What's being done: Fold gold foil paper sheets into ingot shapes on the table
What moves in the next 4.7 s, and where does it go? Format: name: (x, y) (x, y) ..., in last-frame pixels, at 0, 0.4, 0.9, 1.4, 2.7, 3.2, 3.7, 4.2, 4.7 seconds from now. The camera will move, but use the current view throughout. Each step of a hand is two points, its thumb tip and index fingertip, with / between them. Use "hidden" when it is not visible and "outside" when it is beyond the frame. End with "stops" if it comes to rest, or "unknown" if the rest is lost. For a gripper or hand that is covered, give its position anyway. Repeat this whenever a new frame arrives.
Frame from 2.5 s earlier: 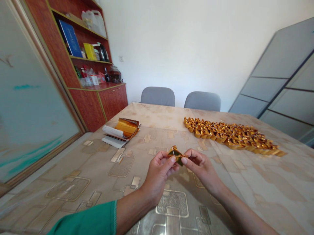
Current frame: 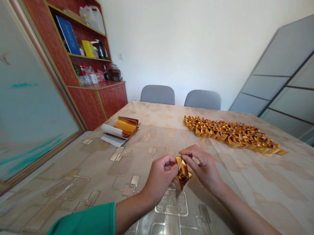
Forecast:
folded gold foil ingot: (183, 171) (179, 168) (177, 160) (173, 156) (177, 161) (172, 154) (174, 152) (173, 153) (171, 152)
left hand: (184, 163)/(180, 168) (181, 162)/(177, 166) (179, 162)/(177, 165) (175, 157)/(172, 157) (180, 161)/(174, 160) (173, 152)/(167, 154) (177, 156)/(172, 155) (179, 158)/(173, 156) (177, 156)/(172, 153)
right hand: (184, 156)/(180, 156) (183, 162)/(174, 153) (182, 163)/(175, 155) (180, 160)/(179, 166) (182, 154)/(181, 157) (184, 161)/(178, 154) (181, 155)/(184, 160) (178, 160)/(182, 163) (178, 157)/(181, 155)

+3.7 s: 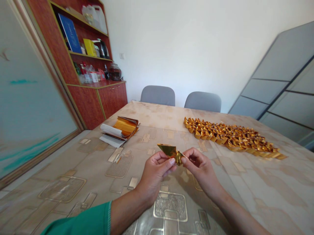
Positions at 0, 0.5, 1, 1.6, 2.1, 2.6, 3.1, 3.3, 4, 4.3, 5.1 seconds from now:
right hand: (182, 157)/(185, 163) (178, 163)/(182, 165) (178, 159)/(181, 158) (180, 159)/(182, 155) (181, 160)/(178, 155) (181, 159)/(181, 163) (180, 158)/(182, 163) (180, 158)/(182, 162) (179, 158)/(186, 152) (179, 159)/(184, 153) (178, 160)/(183, 165)

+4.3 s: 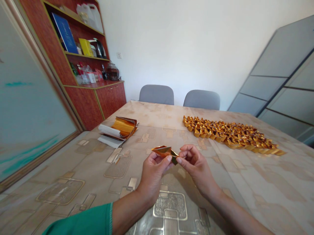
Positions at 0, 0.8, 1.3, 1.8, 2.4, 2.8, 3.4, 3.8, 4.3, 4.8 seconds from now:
folded gold foil ingot: (168, 153) (171, 151) (170, 152) (172, 150) (171, 150) (171, 151) (173, 151) (176, 155) (177, 158) (172, 160)
left hand: (174, 155)/(168, 152) (175, 155)/(171, 155) (174, 155)/(170, 152) (173, 154)/(170, 154) (175, 155)/(170, 152) (175, 156)/(169, 153) (174, 156)/(170, 156) (173, 159)/(179, 158) (173, 159)/(174, 161) (171, 154)/(167, 154)
right hand: (178, 158)/(182, 152) (177, 159)/(182, 163) (176, 161)/(180, 164) (175, 162)/(180, 165) (173, 163)/(179, 166) (176, 159)/(179, 167) (178, 158)/(182, 165) (179, 158)/(184, 166) (182, 152)/(182, 163) (179, 169)/(172, 160)

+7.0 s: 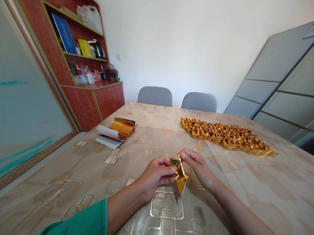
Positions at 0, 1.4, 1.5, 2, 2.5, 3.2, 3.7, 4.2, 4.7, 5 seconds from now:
folded gold foil ingot: (180, 174) (172, 156) (172, 156) (172, 157) (172, 155) (173, 155) (172, 159) stops
left hand: (179, 168)/(170, 167) (175, 158)/(171, 158) (176, 159)/(171, 159) (177, 161)/(171, 162) (173, 156)/(169, 157) (174, 156)/(169, 157) (175, 159)/(169, 159) (174, 159)/(169, 160) (175, 158)/(171, 159) (172, 156)/(169, 159)
right hand: (181, 153)/(180, 161) (177, 160)/(181, 163) (177, 160)/(181, 162) (176, 160)/(181, 165) (179, 158)/(180, 154) (177, 159)/(182, 165) (178, 158)/(181, 169) (177, 157)/(182, 168) (175, 161)/(182, 170) (175, 161)/(181, 171)

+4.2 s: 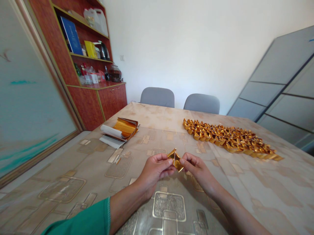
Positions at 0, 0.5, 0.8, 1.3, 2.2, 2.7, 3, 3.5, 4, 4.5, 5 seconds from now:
folded gold foil ingot: (176, 160) (176, 160) (176, 161) (175, 165) (180, 155) (178, 158) (181, 164) (182, 166) (180, 171) stops
left hand: (177, 160)/(171, 161) (177, 159)/(174, 160) (175, 157)/(172, 161) (176, 159)/(175, 164) (176, 156)/(172, 159) (177, 158)/(173, 161) (180, 163)/(177, 164) (179, 168)/(180, 167) (178, 168)/(176, 165) (176, 165)/(174, 161) (181, 167)/(172, 166)
right hand: (180, 159)/(184, 169) (178, 162)/(184, 171) (178, 163)/(184, 172) (175, 167)/(182, 176) (180, 158)/(185, 167) (184, 157)/(182, 169) (185, 158)/(177, 164) (187, 163)/(182, 170) (186, 164)/(183, 169) (185, 162)/(183, 170) (182, 164)/(183, 171)

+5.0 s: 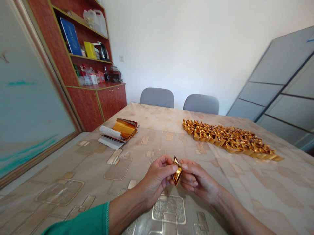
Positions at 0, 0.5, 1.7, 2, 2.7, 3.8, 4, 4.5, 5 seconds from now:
folded gold foil ingot: (177, 171) (176, 171) (178, 156) (178, 164) (173, 165) (164, 157) (169, 160) (219, 143) (227, 149)
left hand: (180, 168)/(172, 167) (178, 162)/(172, 166) (176, 162)/(174, 152) (176, 162)/(176, 157) (173, 159)/(176, 156) (170, 157)/(164, 154) (173, 159)/(168, 157) (171, 161)/(168, 155) (173, 164)/(171, 157)
right hand: (181, 166)/(183, 172) (181, 165)/(185, 173) (184, 164)/(179, 159) (186, 160)/(181, 169) (179, 167)/(175, 169) (175, 170)/(173, 154) (174, 171)/(169, 162) (217, 146)/(213, 146) (230, 151)/(228, 154)

